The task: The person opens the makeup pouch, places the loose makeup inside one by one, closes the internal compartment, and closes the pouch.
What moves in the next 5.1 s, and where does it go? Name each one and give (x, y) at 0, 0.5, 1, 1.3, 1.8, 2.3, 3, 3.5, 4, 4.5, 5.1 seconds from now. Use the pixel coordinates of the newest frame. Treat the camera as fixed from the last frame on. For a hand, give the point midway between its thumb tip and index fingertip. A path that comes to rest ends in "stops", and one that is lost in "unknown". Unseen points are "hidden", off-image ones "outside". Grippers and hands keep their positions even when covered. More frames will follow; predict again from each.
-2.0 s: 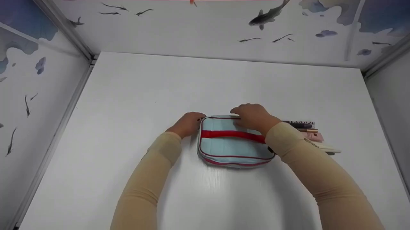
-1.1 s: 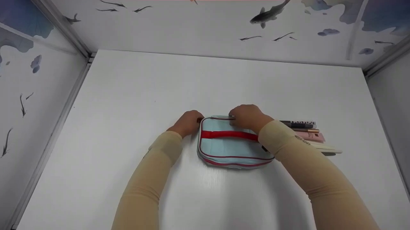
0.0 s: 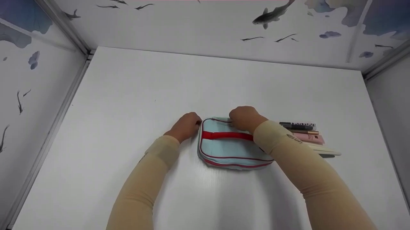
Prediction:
light blue makeup pouch with red handle and lining: (236, 143) (235, 143) (236, 144) (233, 145) (232, 145) (236, 143) (233, 144) (232, 141) (231, 135) (229, 135) (229, 131)
left hand: (204, 124) (200, 134) (198, 139) (198, 130) (198, 129) (196, 135) (199, 125) (199, 129) (206, 136) (199, 130) (203, 131)
right hand: (236, 125) (236, 125) (235, 126) (238, 127) (240, 127) (247, 125) (250, 132) (250, 129) stops

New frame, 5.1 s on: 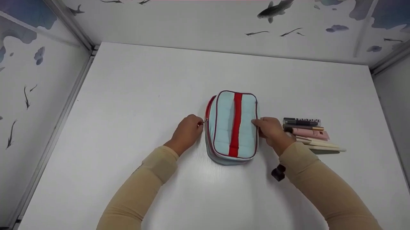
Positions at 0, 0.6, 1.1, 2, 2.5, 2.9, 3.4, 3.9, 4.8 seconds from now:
light blue makeup pouch with red handle and lining: (233, 127) (236, 118) (235, 119) (236, 114) (235, 112) (236, 109) (232, 109) stops
left hand: (206, 126) (210, 146) (198, 128) (217, 148) (209, 133) (210, 135) (219, 140) (221, 141) (212, 142)
right hand: (255, 123) (259, 116) (255, 124) (257, 119) (249, 121) (250, 120) (246, 120) (244, 121) (241, 125)

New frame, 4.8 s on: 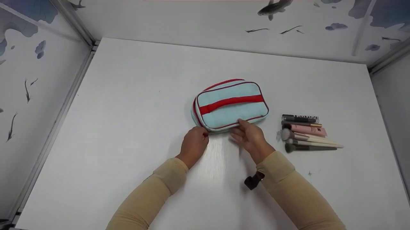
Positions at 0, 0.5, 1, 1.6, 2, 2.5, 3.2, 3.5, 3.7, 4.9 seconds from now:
light blue makeup pouch with red handle and lining: (231, 106) (230, 107) (230, 107) (230, 107) (230, 106) (232, 111) (235, 118) (236, 120) (236, 122) (240, 126)
left hand: (211, 137) (205, 133) (190, 106) (201, 96) (202, 97) (204, 107) (208, 127) (212, 135) (214, 140) (234, 156)
right hand: (241, 121) (243, 126) (262, 126) (257, 126) (252, 125) (253, 125) (260, 121) (262, 120) (262, 120) (261, 109)

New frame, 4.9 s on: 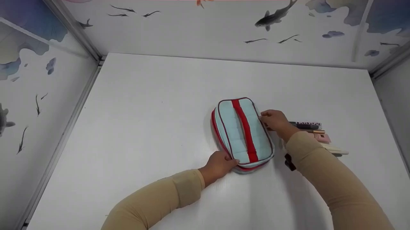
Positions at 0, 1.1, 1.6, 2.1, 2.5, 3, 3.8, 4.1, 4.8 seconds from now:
light blue makeup pouch with red handle and lining: (242, 134) (242, 134) (242, 134) (242, 134) (243, 135) (244, 134) (236, 133) (234, 131) (231, 128)
left hand: (236, 164) (206, 110) (214, 101) (225, 98) (232, 99) (233, 102) (216, 107) (210, 110) (202, 116)
right hand: (262, 117) (278, 139) (277, 153) (267, 165) (264, 165) (265, 163) (267, 150) (268, 142) (265, 129)

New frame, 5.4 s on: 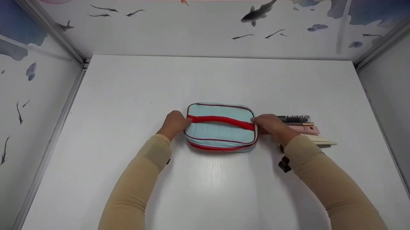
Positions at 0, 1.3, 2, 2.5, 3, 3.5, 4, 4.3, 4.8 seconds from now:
left hand: (190, 121) (189, 123) (186, 126) (186, 121) (186, 115) (187, 107) (190, 98) stops
right hand: (254, 122) (257, 121) (260, 125) (258, 120) (259, 118) (258, 111) (258, 104) stops

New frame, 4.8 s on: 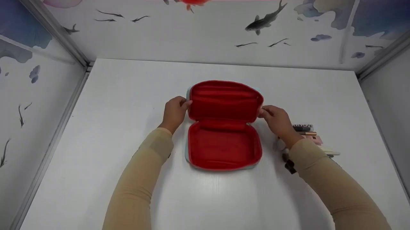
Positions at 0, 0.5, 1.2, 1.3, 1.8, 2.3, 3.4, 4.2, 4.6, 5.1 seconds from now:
right hand: (261, 111) (260, 113) (260, 113) (260, 113) (261, 115) (267, 121) (291, 142) (301, 157) (300, 159) (298, 160)

